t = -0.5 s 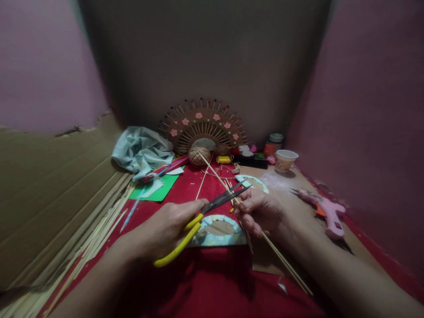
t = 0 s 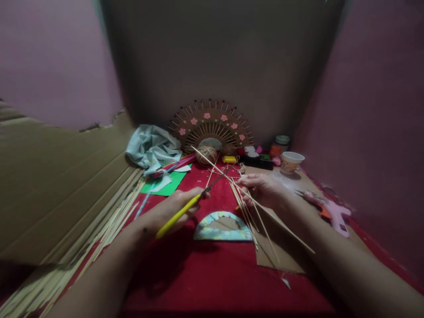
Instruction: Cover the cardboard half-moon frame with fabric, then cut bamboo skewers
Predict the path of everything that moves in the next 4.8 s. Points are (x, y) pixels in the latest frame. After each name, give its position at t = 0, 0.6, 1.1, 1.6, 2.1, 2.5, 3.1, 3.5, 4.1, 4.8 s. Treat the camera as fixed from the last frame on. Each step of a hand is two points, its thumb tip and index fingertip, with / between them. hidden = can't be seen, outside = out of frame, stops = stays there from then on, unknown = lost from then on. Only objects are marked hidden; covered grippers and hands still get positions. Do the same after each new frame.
scissors with yellow and red handles: (197, 198) (204, 200) (207, 199) (209, 204) (205, 201) (206, 204) (208, 205) (208, 204) (210, 208) (178, 189)
long bamboo skewer: (245, 192) (235, 187) (235, 186) (238, 190) (235, 189) (238, 190) (238, 191) (237, 190) (239, 191) (243, 187)
left hand: (198, 212)/(206, 206) (194, 215)/(206, 205) (201, 215)/(208, 206) (207, 211)/(216, 199) (193, 215)/(208, 202) (202, 211)/(215, 196) (194, 219)/(210, 204) (200, 216)/(213, 199) (198, 221)/(213, 204) (181, 194)/(174, 188)
right hand: (239, 183)/(239, 183) (226, 186)/(224, 190) (229, 182)/(227, 190) (227, 187)/(230, 192) (225, 187)/(229, 191) (229, 187)/(232, 192) (232, 189)/(234, 192) (232, 188)/(234, 192) (240, 194)/(244, 195) (240, 184)/(238, 183)

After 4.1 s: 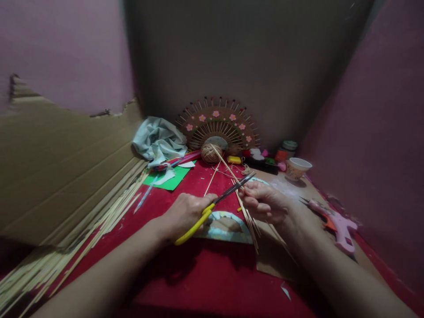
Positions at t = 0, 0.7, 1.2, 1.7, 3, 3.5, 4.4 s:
scissors with yellow and red handles: (211, 207) (180, 184) (173, 187) stops
short bamboo skewer: (268, 224) (269, 225) (270, 248) (256, 251) (273, 219) (272, 223) (271, 224)
long bamboo skewer: (245, 192) (250, 189) (238, 209) (213, 191) (240, 204) (238, 208) (244, 212)
left hand: (200, 219)/(215, 202) (184, 190)/(177, 183) (218, 195)/(219, 183) (216, 193)/(211, 200) (238, 206)/(236, 207) (230, 199)/(228, 202) (148, 183)/(144, 183)
right hand: (246, 196)/(250, 196) (246, 185)/(244, 184) (229, 203)/(224, 204) (226, 206)/(221, 204) (255, 177)/(253, 175) (251, 179)/(250, 178) (248, 184)/(247, 182)

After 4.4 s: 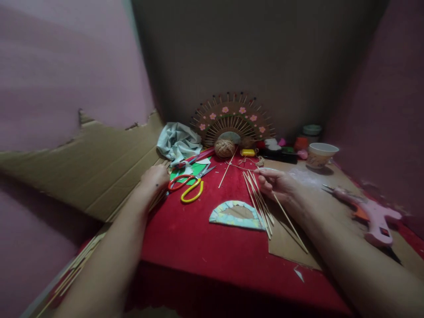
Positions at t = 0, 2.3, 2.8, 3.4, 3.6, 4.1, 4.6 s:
short bamboo skewer: (284, 211) (277, 208) (267, 148) (238, 160) stops
long bamboo skewer: (227, 169) (231, 157) (223, 117) (237, 128) (239, 126) (239, 126) (240, 129)
left hand: (171, 178)/(168, 179) (230, 173)/(228, 170) (229, 165)/(230, 169) (237, 178)/(240, 181) (238, 178)/(239, 182) (239, 180)/(239, 183) (241, 182)/(240, 186)
right hand: (259, 173)/(257, 172) (260, 171)/(259, 169) (276, 129)/(280, 127) (238, 148)/(238, 148) (235, 149)/(234, 148) (233, 153)/(235, 153) (233, 150)/(230, 148)

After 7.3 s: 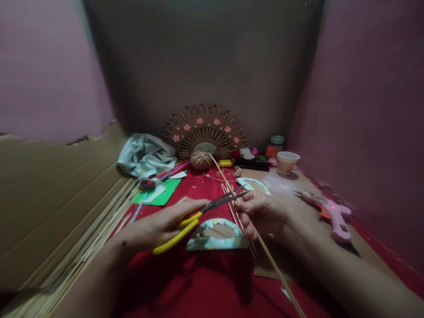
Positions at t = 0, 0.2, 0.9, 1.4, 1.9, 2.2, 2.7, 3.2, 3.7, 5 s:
scissors with yellow and red handles: (199, 214) (201, 215) (200, 222) (199, 222) (186, 215) (184, 213) (192, 210) (194, 210) (196, 209) (195, 214)
short bamboo skewer: (262, 244) (262, 244) (265, 251) (264, 251) (264, 244) (249, 217) hidden hidden hidden (264, 233)
long bamboo skewer: (246, 217) (246, 218) (245, 221) (245, 221) (246, 219) (241, 213) (230, 198) (231, 197) (230, 198) (232, 202)
left hand: (195, 225)/(211, 205) (197, 227)/(213, 206) (194, 236)/(212, 213) (188, 238)/(211, 228) (191, 225)/(194, 227) (187, 225)/(197, 223) (186, 221)/(197, 217) (192, 218)/(208, 204) (187, 220)/(198, 214) (196, 218)/(211, 202)
right hand: (241, 207)/(236, 209) (243, 210)/(239, 215) (243, 217)/(237, 220) (239, 214)/(232, 218) (231, 193)/(229, 193) (225, 176)/(227, 175) (219, 192)/(219, 202) (217, 192)/(218, 200) (222, 193)/(223, 203) (223, 199)/(220, 202)

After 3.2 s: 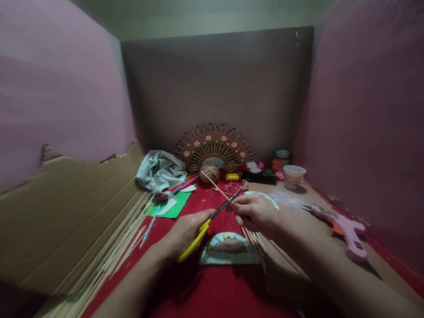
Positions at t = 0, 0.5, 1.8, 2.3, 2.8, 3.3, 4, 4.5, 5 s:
scissors with yellow and red handles: (209, 221) (209, 221) (210, 224) (210, 223) (210, 227) (210, 223) (210, 228) (211, 226) (200, 213)
long bamboo skewer: (241, 209) (241, 210) (243, 214) (243, 210) (242, 215) (241, 209) (242, 212) (242, 211) (251, 199)
left hand: (204, 231)/(219, 217) (199, 233)/(209, 227) (208, 230)/(222, 214) (201, 237)/(212, 230) (208, 230)/(223, 215) (202, 233)/(211, 225) (211, 231)/(222, 216) (202, 238)/(213, 231) (201, 218)/(207, 204)
right hand: (228, 205)/(229, 212) (232, 206)/(234, 215) (234, 211)/(232, 214) (231, 205)/(233, 210) (239, 210)/(240, 216) (230, 203)/(233, 207) (239, 212)/(235, 216) (240, 211)/(236, 213) (241, 195)/(239, 195)

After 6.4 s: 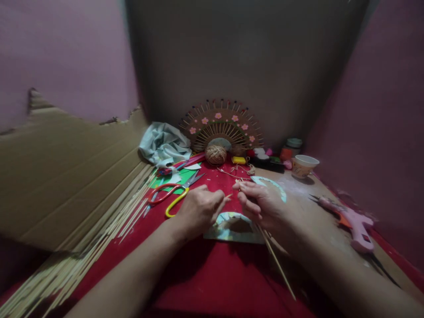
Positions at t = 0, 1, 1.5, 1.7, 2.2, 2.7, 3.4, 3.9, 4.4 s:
short bamboo skewer: (272, 252) (276, 219) (276, 224) (276, 223) (268, 199) (258, 164) (253, 165) (248, 170) (248, 169)
long bamboo skewer: (227, 197) outside (122, 218) hidden hidden hidden hidden hidden hidden
long bamboo skewer: hidden hidden hidden (125, 204) (110, 183) (255, 135) (260, 131) (255, 131) (256, 133)
left hand: (227, 199)/(217, 207) (148, 299)/(141, 315) (124, 213)/(122, 216) (123, 218)/(121, 223) (86, 231)/(74, 249) (236, 183)/(239, 184) (242, 185)/(245, 190) (242, 195)/(244, 198) (238, 197)/(239, 201)
right hand: (240, 187)/(236, 186) (255, 179)/(253, 178) (254, 180)/(253, 179) (254, 180)/(253, 179) (263, 168)/(262, 167) (258, 152)/(256, 150) (252, 158)/(249, 155) (248, 163)/(244, 160) (247, 164)/(245, 164)

